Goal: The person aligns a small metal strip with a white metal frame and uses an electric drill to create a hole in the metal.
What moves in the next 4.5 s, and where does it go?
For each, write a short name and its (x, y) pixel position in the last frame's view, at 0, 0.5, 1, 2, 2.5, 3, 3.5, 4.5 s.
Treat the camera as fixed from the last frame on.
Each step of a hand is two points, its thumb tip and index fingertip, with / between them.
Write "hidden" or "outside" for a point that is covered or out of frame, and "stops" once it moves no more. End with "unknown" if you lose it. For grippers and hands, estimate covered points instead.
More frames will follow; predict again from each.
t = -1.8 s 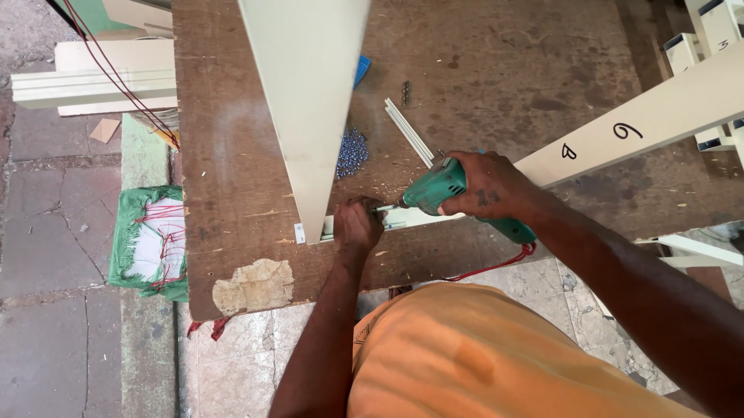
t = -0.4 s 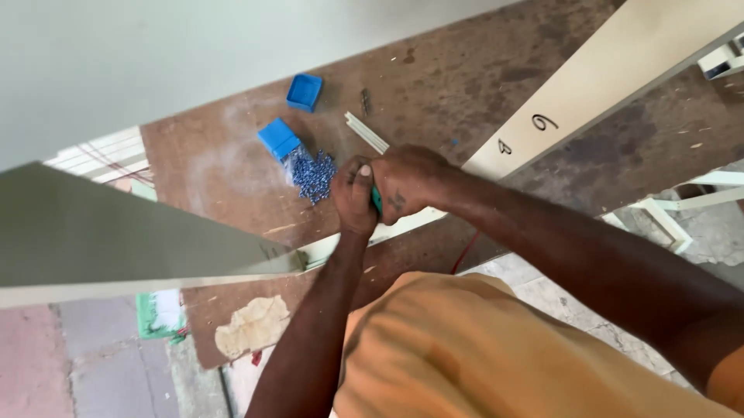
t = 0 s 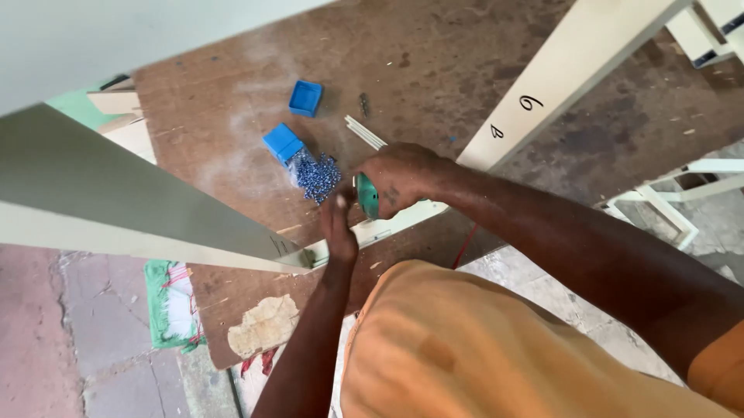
green electric drill: (367, 195) (406, 189) (569, 221) (580, 153) stops
white metal frame marked 6: (514, 118) (514, 118) (495, 123) (611, 73) (538, 99) (559, 55) (519, 96) (521, 95)
small white metal strip: (364, 135) (364, 135) (364, 135) (364, 135) (364, 135) (364, 135) (375, 153) (367, 209)
left hand: (348, 205)/(356, 192) (378, 235)/(365, 210) (439, 207)/(415, 158) (276, 157)/(336, 107) (179, 207)/(250, 175) (171, 240)/(269, 176) (211, 256)/(296, 232) (357, 226)/(352, 210)
right hand: (387, 212)/(366, 193) (426, 222)/(406, 173) (568, 224)/(567, 201) (483, 140)/(488, 110) (456, 157)/(463, 125) (449, 205)/(450, 195) (398, 177)/(399, 165) (383, 210)/(370, 203)

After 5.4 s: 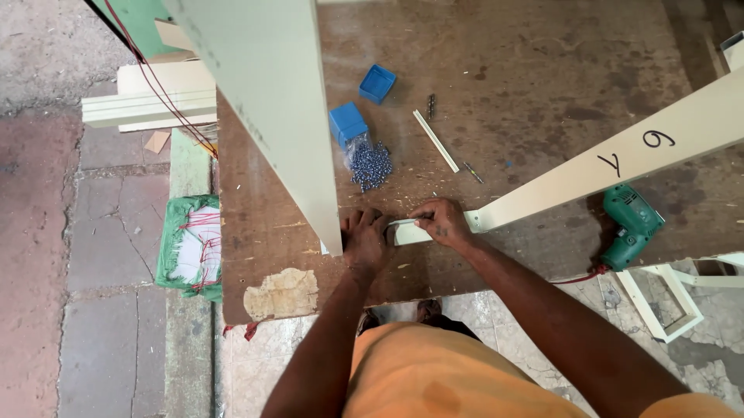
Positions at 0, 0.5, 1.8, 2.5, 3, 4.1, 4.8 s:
green electric drill: (631, 222) (631, 222) (631, 222) (631, 222) (631, 222) (719, 292) (551, 261)
right hand: (414, 222)/(413, 215) (370, 193)/(372, 187) (583, 149)/(583, 142) (565, 150)/(570, 134) (584, 165)/(589, 154) (722, 328)/(707, 289) (567, 267)/(569, 213)

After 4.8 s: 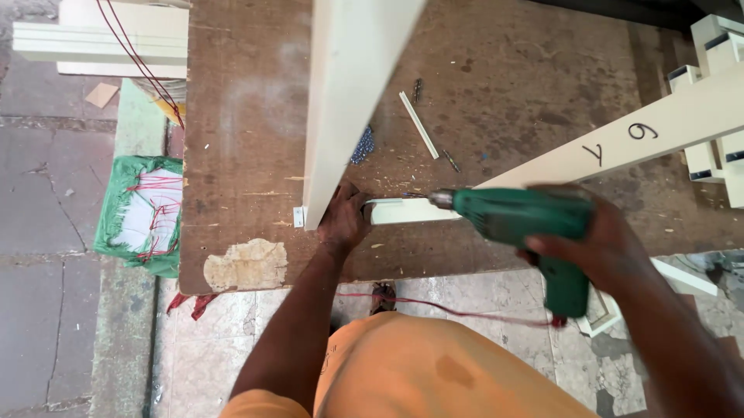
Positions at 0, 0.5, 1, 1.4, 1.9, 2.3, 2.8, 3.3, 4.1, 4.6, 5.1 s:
green electric drill: (529, 226) (447, 187) (444, 185) (425, 174) (420, 183) (407, 186) (426, 169) (415, 168) (460, 211) (470, 228) (462, 219)
small white metal strip: (384, 201) (386, 200) (389, 200) (388, 201) (392, 204) (388, 204) (384, 204) (384, 200) hidden hidden (351, 194)
left hand: (371, 206)/(371, 198) (373, 203)/(370, 197) (375, 203)/(372, 197) (374, 204)/(370, 196) (368, 200)/(361, 188) (370, 203)/(363, 190) (369, 207)/(366, 202) (371, 206)/(368, 197) (363, 183)/(373, 184) (364, 184)/(365, 180) (357, 209)/(347, 200)
right hand: (534, 243)/(537, 195) (442, 205)/(450, 172) (438, 203)/(448, 175) (436, 199)/(431, 152) (446, 201)/(431, 150) (434, 206)/(412, 154) (433, 195)/(430, 148) (411, 189)/(418, 149) (456, 237)/(462, 187) (468, 255)/(472, 203) (461, 246)/(467, 194)

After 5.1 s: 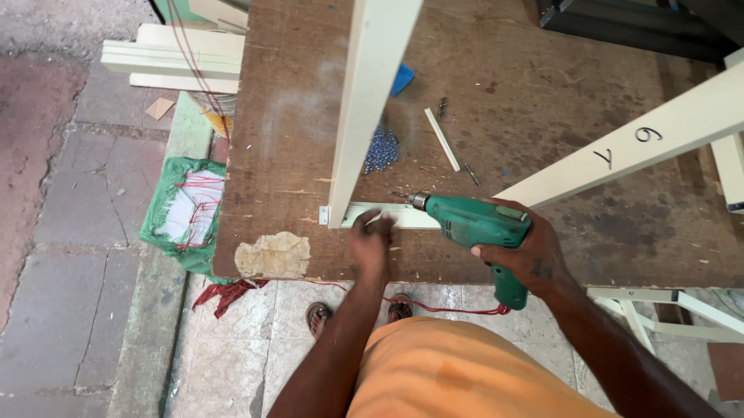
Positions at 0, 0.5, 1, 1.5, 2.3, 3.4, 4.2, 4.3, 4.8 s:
green electric drill: (479, 226) (429, 202) (420, 199) (400, 192) (388, 205) (545, 256) (568, 262) stops
white metal frame marked 6: (623, 147) (623, 147) (623, 147) (623, 147) (623, 147) (644, 135) (622, 165) stops
small white metal strip: (442, 139) (442, 139) (442, 139) (442, 139) (442, 139) (442, 139) (445, 169) (445, 133) (447, 231)
small blue screw: (393, 193) (359, 209) (356, 212) hidden hidden hidden hidden hidden hidden
left hand: (381, 221)/(372, 212) (345, 215)/(340, 202) (346, 214)/(339, 207) (346, 216)/(339, 206) (343, 218)/(337, 207) (359, 223)/(331, 191) (454, 142)/(446, 137) (450, 144)/(445, 139) (439, 235)/(446, 225)
right hand: (477, 253)/(485, 206) (435, 229)/(432, 183) (427, 227)/(423, 182) (416, 212)/(405, 171) (404, 205)/(393, 181) (542, 284)/(548, 236) (576, 284)/(574, 248) stops

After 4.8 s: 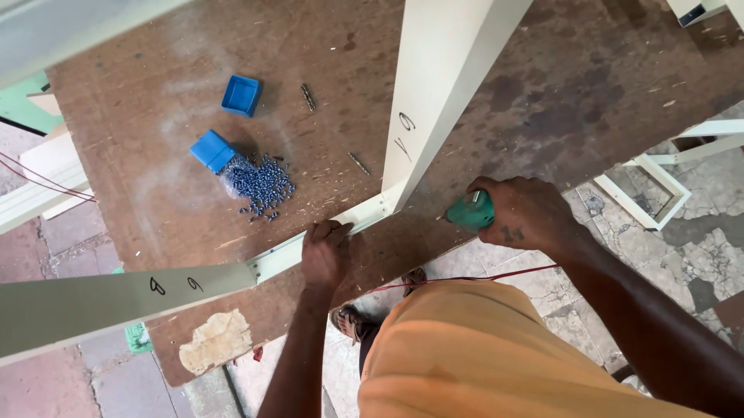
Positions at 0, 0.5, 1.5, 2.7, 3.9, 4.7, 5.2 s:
small white metal strip: (358, 224) (368, 220) (372, 221) (344, 219) (362, 228) (365, 227) (351, 239)
left hand: (347, 237)/(350, 225) (361, 234)/(360, 220) (361, 235)/(360, 222) (346, 239)/(340, 225) (349, 240)/(346, 231) (352, 237)/(351, 230) (311, 223)/(307, 215)

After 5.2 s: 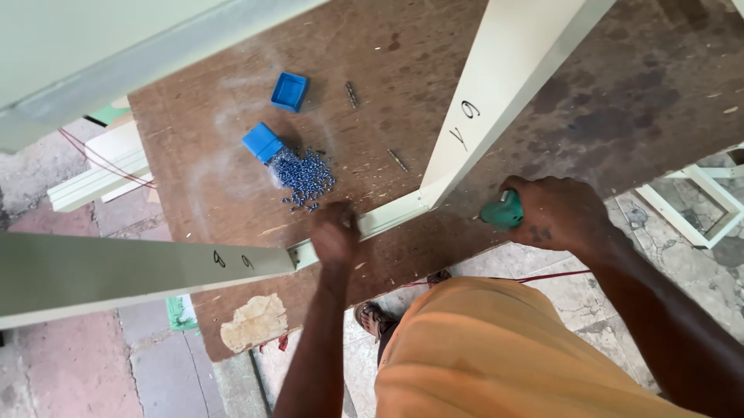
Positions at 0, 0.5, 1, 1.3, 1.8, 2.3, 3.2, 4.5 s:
green electric drill: (502, 210) (504, 211) (505, 211) (517, 223) (485, 273) (489, 280) (547, 244) (456, 208)
small white metal strip: (393, 221) (393, 221) (393, 221) (393, 221) (393, 221) (393, 221) (412, 209) (408, 210)
small blue screw: hidden hidden hidden (347, 228) (359, 243) (364, 246) (416, 178) (379, 225)
left hand: (348, 211)/(344, 203) (311, 204)/(312, 204) (314, 202)/(319, 202) (340, 237)/(339, 226) (341, 242)/(350, 241) (351, 247)/(357, 245) (398, 222)/(396, 214) (402, 218)/(403, 210)
right hand: (513, 240)/(508, 193) (517, 241)/(511, 194) (515, 242)/(513, 192) (521, 253)/(517, 202) (497, 313)/(491, 248) (497, 319)/(493, 255) (545, 278)/(566, 218) (454, 235)/(458, 180)

